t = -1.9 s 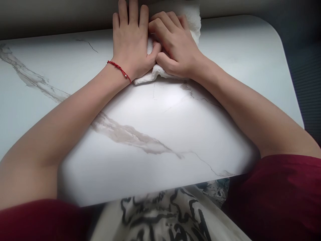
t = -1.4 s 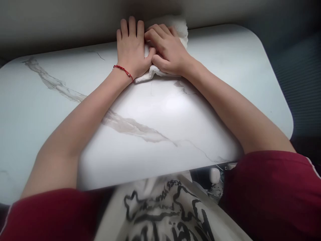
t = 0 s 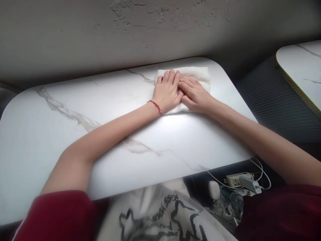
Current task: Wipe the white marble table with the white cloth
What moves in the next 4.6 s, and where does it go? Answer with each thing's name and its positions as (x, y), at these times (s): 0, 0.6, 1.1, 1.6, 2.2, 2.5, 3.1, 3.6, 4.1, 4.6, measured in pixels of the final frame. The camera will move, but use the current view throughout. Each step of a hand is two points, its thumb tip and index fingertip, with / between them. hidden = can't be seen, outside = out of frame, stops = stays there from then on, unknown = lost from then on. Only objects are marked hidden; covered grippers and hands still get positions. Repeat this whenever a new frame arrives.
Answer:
folded white cloth: (183, 88) (182, 71) (183, 70) (202, 110) (229, 94) (215, 68) (212, 69) (194, 133) (150, 111) (130, 83)
left hand: (180, 90)/(179, 73) (175, 71)/(174, 57) (182, 71)/(176, 55) (200, 109)/(199, 93) (228, 96)/(226, 83) (208, 63)/(209, 53) (204, 67)/(203, 57) (194, 134)/(193, 118) (152, 118)/(150, 103) (125, 84)/(125, 74)
right hand: (179, 96)/(168, 86) (179, 75)/(170, 70) (179, 72)/(171, 70) (204, 113)/(192, 104) (229, 101)/(219, 94) (212, 67)/(205, 63) (207, 68)/(200, 66) (196, 138)/(186, 119) (153, 121)/(139, 107) (125, 85)/(119, 80)

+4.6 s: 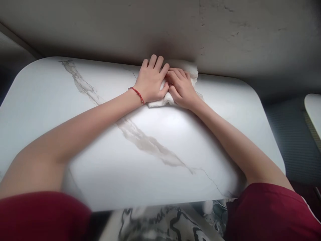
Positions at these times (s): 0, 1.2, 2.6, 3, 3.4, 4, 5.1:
folded white cloth: (170, 84) (170, 83) (165, 109) (152, 176) (112, 151) (95, 96) (73, 82)
left hand: (166, 84)/(166, 73) (167, 84)/(167, 70) (161, 106)/(161, 88) (145, 174)/(145, 144) (103, 152)/(104, 127) (86, 95)/(88, 77) (56, 78)/(57, 63)
right hand: (165, 85)/(158, 77) (168, 82)/(159, 80) (163, 109)/(155, 98) (142, 186)/(130, 163) (101, 163)/(94, 148) (87, 101)/(80, 92) (58, 84)/(50, 75)

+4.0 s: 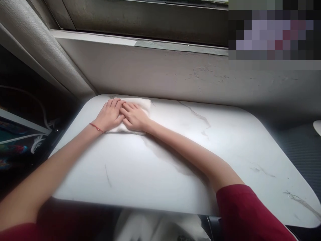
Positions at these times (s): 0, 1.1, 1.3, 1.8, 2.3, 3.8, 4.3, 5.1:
folded white cloth: (128, 115) (115, 106) (114, 105) (112, 112) (101, 166) (102, 113) (108, 140) (139, 120)
left hand: (123, 114)/(126, 103) (108, 104)/(109, 95) (106, 103)/(107, 95) (105, 111)/(108, 103) (87, 172)/(92, 150) (96, 107)/(98, 102) (99, 134)/(107, 122) (133, 115)/(139, 108)
right hand: (123, 118)/(119, 112) (108, 107)/(104, 102) (107, 105)/(102, 101) (105, 115)/(103, 109) (83, 185)/(85, 163) (91, 117)/(94, 112) (97, 149)/(99, 132) (132, 125)/(131, 116)

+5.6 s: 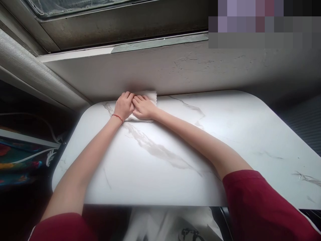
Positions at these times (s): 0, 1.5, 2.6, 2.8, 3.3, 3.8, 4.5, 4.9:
folded white cloth: (138, 106) (174, 119) (179, 110) (186, 123) (215, 160) (208, 121) (236, 102) (245, 107)
left hand: (131, 101)/(135, 98) (166, 116)/(168, 110) (172, 108)/(173, 100) (182, 122)/(181, 110) (216, 165)/(210, 139) (205, 124)/(201, 107) (237, 103)/(229, 90) (246, 112)/(239, 96)
right hand: (131, 110)/(131, 105) (168, 127)/(162, 115) (177, 116)/(169, 106) (187, 130)/(177, 116) (216, 173)/(203, 148) (206, 127)/(196, 115) (238, 107)/(225, 97) (247, 114)/(234, 102)

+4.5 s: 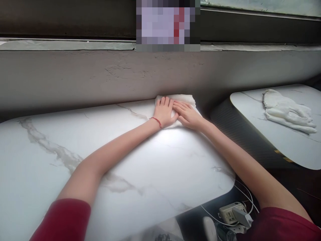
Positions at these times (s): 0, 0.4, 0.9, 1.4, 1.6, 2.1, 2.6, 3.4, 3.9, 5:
folded white cloth: (176, 111) (181, 115) (201, 144) (170, 147) (157, 127) (146, 111) (147, 148) (124, 134) (107, 120) (95, 206)
left hand: (176, 113)/(170, 100) (182, 120)/(177, 106) (202, 150)/(198, 129) (173, 153)/(168, 132) (158, 133)/(153, 116) (144, 114)/(142, 105) (144, 154)/(142, 134) (122, 140)/(119, 123) (105, 123)/(102, 112) (91, 211)/(89, 183)
right hand: (177, 115)/(168, 107) (183, 122)/(174, 111) (203, 151)/(193, 135) (173, 156)/(163, 139) (159, 135)/(150, 123) (147, 114)/(140, 107) (146, 157)/(138, 139) (123, 143)/(116, 130) (106, 123)/(100, 116) (85, 224)/(84, 203)

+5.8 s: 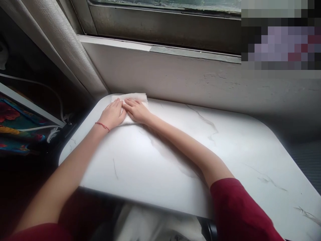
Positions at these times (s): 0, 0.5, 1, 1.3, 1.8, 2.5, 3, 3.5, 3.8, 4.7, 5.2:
folded white cloth: (128, 108) (118, 103) (115, 114) (105, 137) (110, 149) (137, 105) (169, 157) (174, 130) (184, 116) (188, 114) (209, 172)
left hand: (124, 109)/(123, 103) (112, 104)/(113, 99) (108, 116)/(109, 113) (99, 148)/(99, 129) (97, 159)/(102, 141) (135, 107)/(132, 99) (162, 158)/(162, 142) (173, 129)/(171, 117) (183, 115)/(180, 106) (187, 113)/(184, 100) (208, 166)/(198, 147)
right hand: (126, 110)/(121, 105) (114, 104)/(111, 101) (111, 117)/(109, 110) (101, 141)/(95, 132) (102, 154)/(97, 146) (137, 109)/(134, 103) (166, 165)/(161, 147) (174, 134)/(169, 122) (185, 118)/(179, 108) (191, 115)/(184, 106) (214, 176)/(204, 156)

